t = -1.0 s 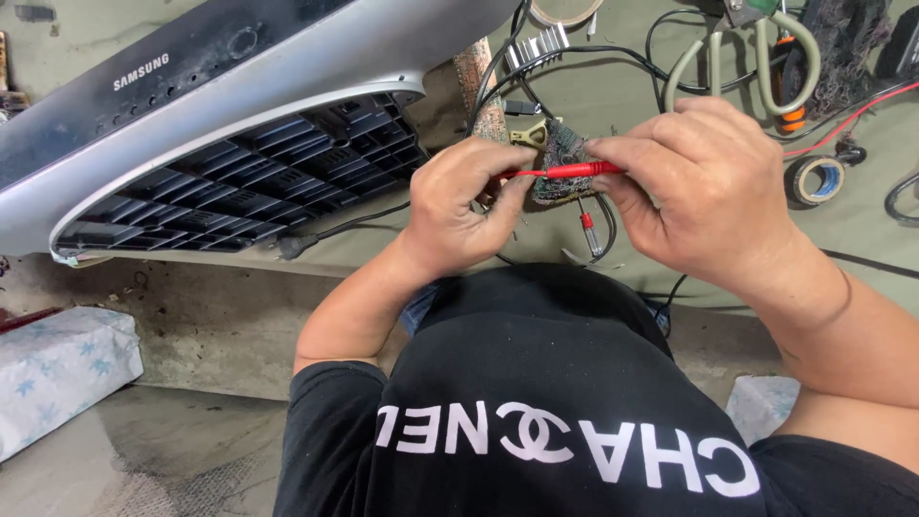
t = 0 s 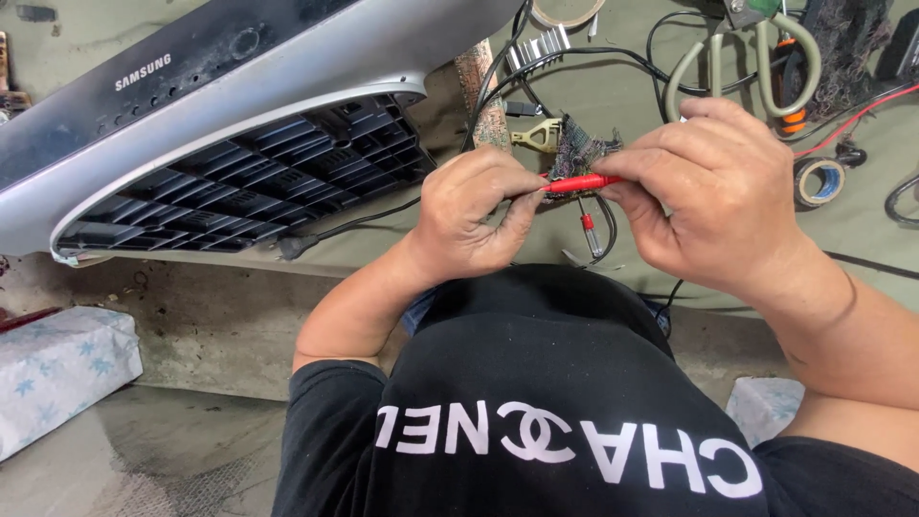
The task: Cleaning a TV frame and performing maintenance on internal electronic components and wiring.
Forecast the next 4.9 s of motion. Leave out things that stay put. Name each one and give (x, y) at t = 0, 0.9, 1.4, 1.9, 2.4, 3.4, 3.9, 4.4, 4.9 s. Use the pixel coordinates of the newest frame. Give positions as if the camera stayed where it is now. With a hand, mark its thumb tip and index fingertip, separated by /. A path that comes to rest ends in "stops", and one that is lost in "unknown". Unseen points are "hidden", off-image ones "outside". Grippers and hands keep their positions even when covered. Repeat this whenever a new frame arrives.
red multimeter test probe with lead: (590, 182) (595, 182) (585, 160) (588, 167) (589, 172) (599, 173) (606, 155) (634, 124) (622, 124)
left hand: (540, 185)/(539, 184) (545, 185)/(550, 183) (524, 168)/(529, 169) (529, 173)/(532, 175) (535, 175)/(535, 178) (539, 178)/(541, 181) (538, 173)/(549, 152) (542, 181)/(551, 173) (544, 183)/(554, 178)
right hand: (598, 173)/(603, 162) (605, 172)/(608, 164) (599, 140)/(603, 140) (596, 144)/(604, 149) (597, 147)/(602, 150) (609, 148)/(614, 151) (621, 133)/(620, 129) (685, 111)/outside (646, 82)/(648, 76)

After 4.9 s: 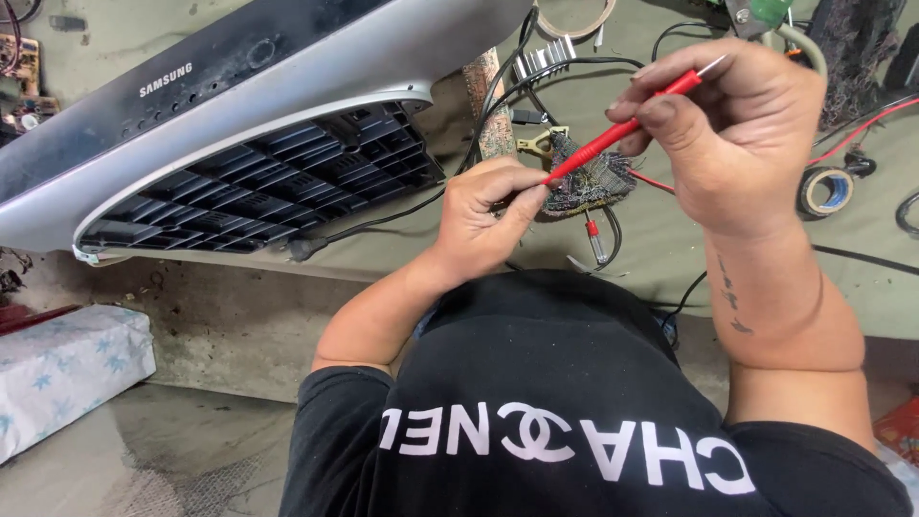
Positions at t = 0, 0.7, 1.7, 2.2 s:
left hand: (544, 189)/(554, 185) (540, 188)/(549, 185) (546, 196)/(553, 177) (549, 192)/(562, 166)
right hand: (641, 92)/(645, 86) (665, 111)/(666, 99) (654, 117)/(657, 106) (651, 114)/(658, 101)

